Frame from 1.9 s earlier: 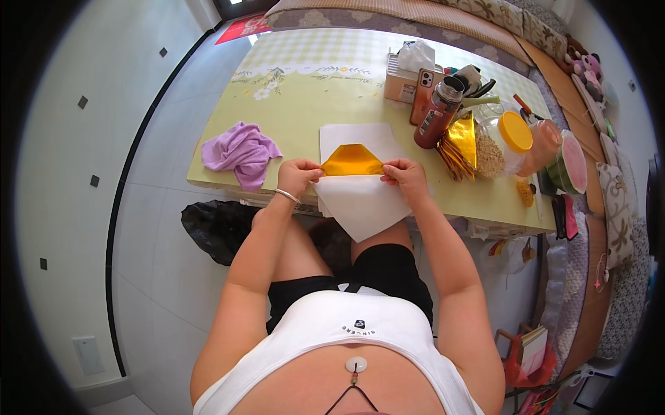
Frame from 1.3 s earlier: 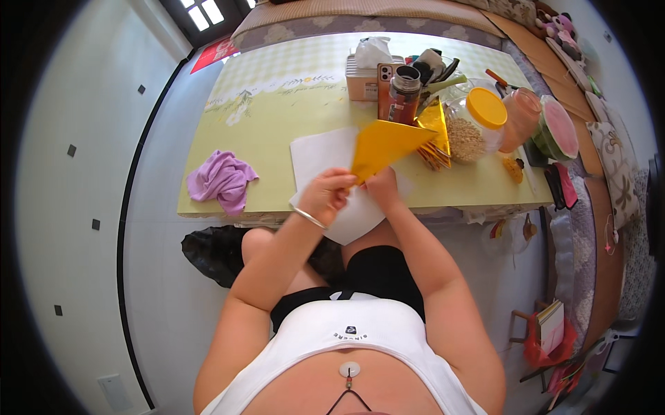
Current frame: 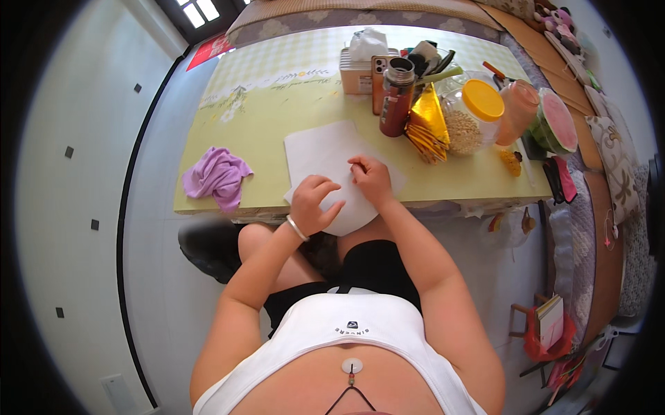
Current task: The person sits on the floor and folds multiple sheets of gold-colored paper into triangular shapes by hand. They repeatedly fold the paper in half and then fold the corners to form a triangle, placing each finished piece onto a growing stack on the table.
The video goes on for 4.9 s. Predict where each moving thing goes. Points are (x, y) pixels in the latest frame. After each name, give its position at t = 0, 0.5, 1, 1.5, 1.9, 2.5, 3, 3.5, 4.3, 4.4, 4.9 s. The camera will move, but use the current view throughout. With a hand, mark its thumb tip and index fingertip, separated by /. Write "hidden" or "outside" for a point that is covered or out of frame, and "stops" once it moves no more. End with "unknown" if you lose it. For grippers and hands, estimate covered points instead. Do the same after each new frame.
gold foil paper sheet: (348, 197) (320, 195) (318, 183) (317, 176) (319, 174) (318, 175) (318, 174) (319, 176) (316, 176) (316, 179) (323, 185)
left hand: (339, 203)/(337, 185) (322, 222)/(320, 192) (307, 201)/(308, 194) (298, 189)/(292, 196) (300, 190)/(296, 196) (300, 194)/(294, 194) (330, 210)/(329, 181) (300, 188)/(294, 169) (296, 174)/(297, 172) (297, 177)/(299, 177) (305, 183)/(301, 187)
right hand: (353, 167)/(349, 163) (354, 227)/(332, 193) (368, 192)/(358, 184) (364, 173)/(371, 173) (363, 173)/(374, 174) (362, 173)/(373, 174) (354, 177)/(360, 153) (378, 181)/(383, 157) (361, 154)/(361, 156) (363, 158)/(363, 160) (367, 171)/(370, 177)

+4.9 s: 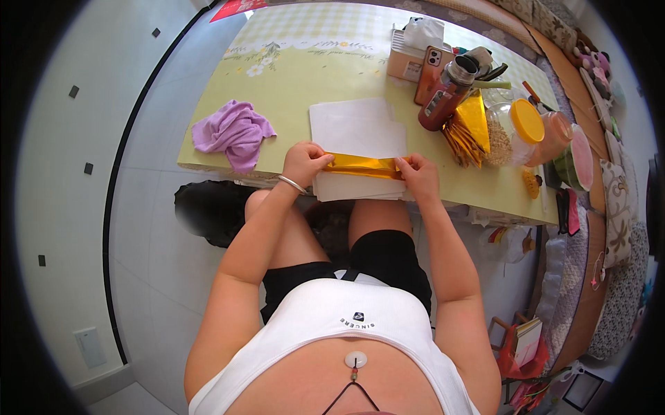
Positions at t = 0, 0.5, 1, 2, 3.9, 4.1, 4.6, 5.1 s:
gold foil paper sheet: (362, 165) (364, 169) (363, 171) (355, 168) (354, 157) (345, 157) (351, 162) (353, 156)
left hand: (329, 157)/(323, 160) (330, 164)/(322, 163) (331, 163)/(322, 164) (334, 163)/(323, 162) (355, 180)/(353, 156) (349, 205)/(353, 175) (327, 178)/(331, 174) (327, 157)/(322, 147)
right hand: (396, 158)/(398, 165) (397, 169)/(403, 173) (396, 177)/(404, 181) (372, 185)/(373, 160) (377, 190)/(372, 170) (373, 194)/(371, 168) (375, 179)/(380, 175) (380, 162)/(390, 162)

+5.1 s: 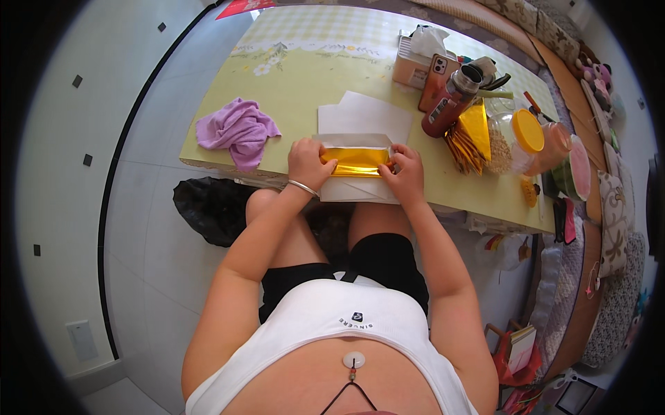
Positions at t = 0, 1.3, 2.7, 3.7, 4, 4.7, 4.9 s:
gold foil paper sheet: (355, 159) (352, 157) (348, 147) (344, 145) (345, 153) (352, 170) (353, 165)
left hand: (330, 159)/(326, 149) (365, 198)/(360, 162) (360, 168)/(354, 167) (355, 168)/(348, 168) (324, 178)/(330, 156) (333, 189)/(337, 178) (334, 175)/(332, 168)
right hand: (382, 166)/(392, 166) (384, 158)/(393, 157) (380, 164)/(385, 159) (357, 192)/(363, 158) (358, 201)/(352, 169) (362, 185)/(367, 177) (356, 180)/(362, 176)

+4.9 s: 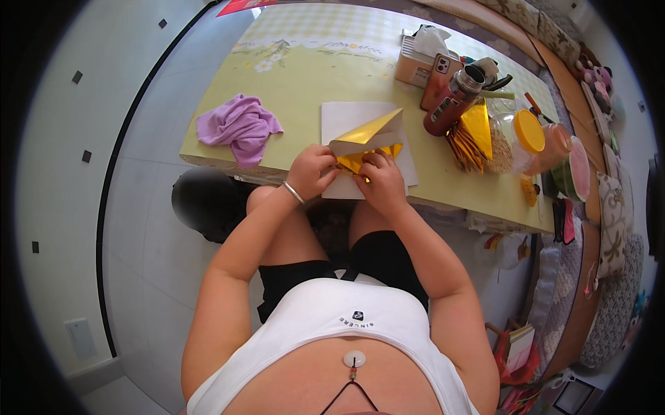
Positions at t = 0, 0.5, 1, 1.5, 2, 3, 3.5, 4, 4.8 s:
gold foil paper sheet: (355, 163) (358, 161) (353, 164) (368, 162) (371, 163) (371, 163) (368, 164) (370, 160) (360, 135)
left hand: (336, 172)/(334, 166) (340, 158)/(333, 155) (339, 168)/(338, 167) (344, 159)/(339, 137) (349, 160)/(356, 153) (336, 182)/(343, 162) (344, 175)/(346, 159) (348, 171)/(346, 159) (325, 142)/(323, 139)
right hand: (358, 178)/(364, 173) (359, 172)/(364, 170) (358, 173)/(353, 159) (395, 148)/(395, 129) (394, 150)/(385, 137) (414, 161)/(403, 147) (399, 162)/(386, 145) (398, 165)/(392, 147) (395, 141)/(393, 138)

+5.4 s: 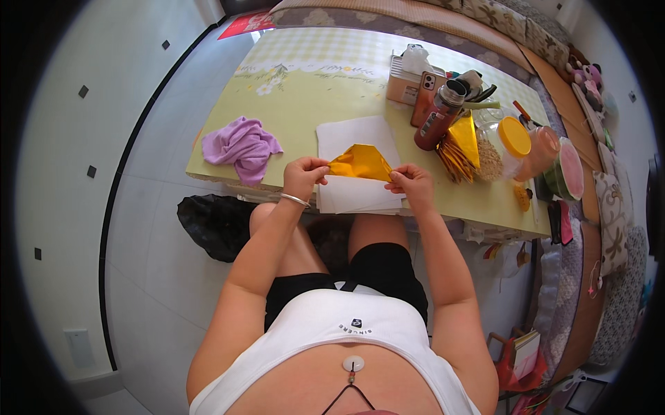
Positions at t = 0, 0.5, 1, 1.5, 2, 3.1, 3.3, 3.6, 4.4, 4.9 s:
gold foil paper sheet: (359, 163) (368, 170) (427, 142) (461, 138) stops
gold foil paper sheet: (359, 182) (359, 182) (359, 182) (359, 182) (359, 182) (361, 176) (364, 169) (364, 169) (363, 173) (362, 176)
left hand: (326, 167)/(327, 163) (346, 169)/(349, 167) (394, 172)/(393, 168) (458, 158)/(457, 162) (383, 164)/(380, 160) (329, 178)/(328, 175) (330, 172)/(324, 172) (330, 171)/(320, 174) (333, 183)/(340, 172) (333, 188)/(335, 179)
right hand: (391, 172)/(392, 169) (391, 165)/(392, 156) (390, 187)/(390, 183) (382, 192)/(383, 181) (377, 205)/(381, 181) (390, 188)/(391, 183) (394, 180)/(396, 180) stops

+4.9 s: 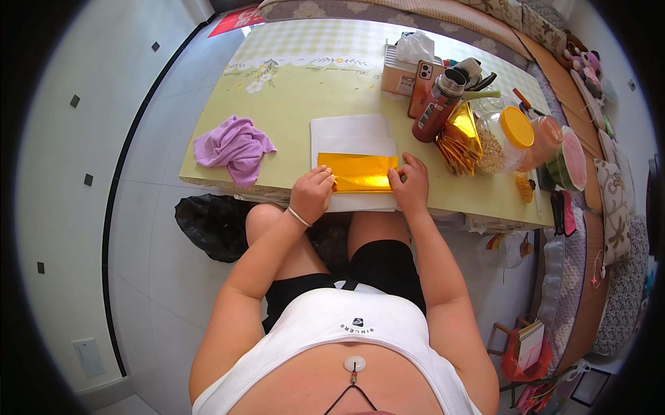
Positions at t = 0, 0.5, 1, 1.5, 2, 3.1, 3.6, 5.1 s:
left hand: (331, 185)/(332, 175) (339, 197)/(331, 182) (344, 203)/(347, 181) (323, 183)/(318, 161) (317, 157)/(316, 153) (325, 176)/(318, 176) (326, 177)/(318, 177) (358, 192)/(357, 183)
right hand: (391, 171)/(399, 178) (390, 172)/(399, 179) (365, 181)/(372, 156) (396, 187)/(404, 165) (385, 157)/(394, 144) (395, 184)/(400, 188) (379, 182)/(378, 166) (391, 201)/(394, 185)

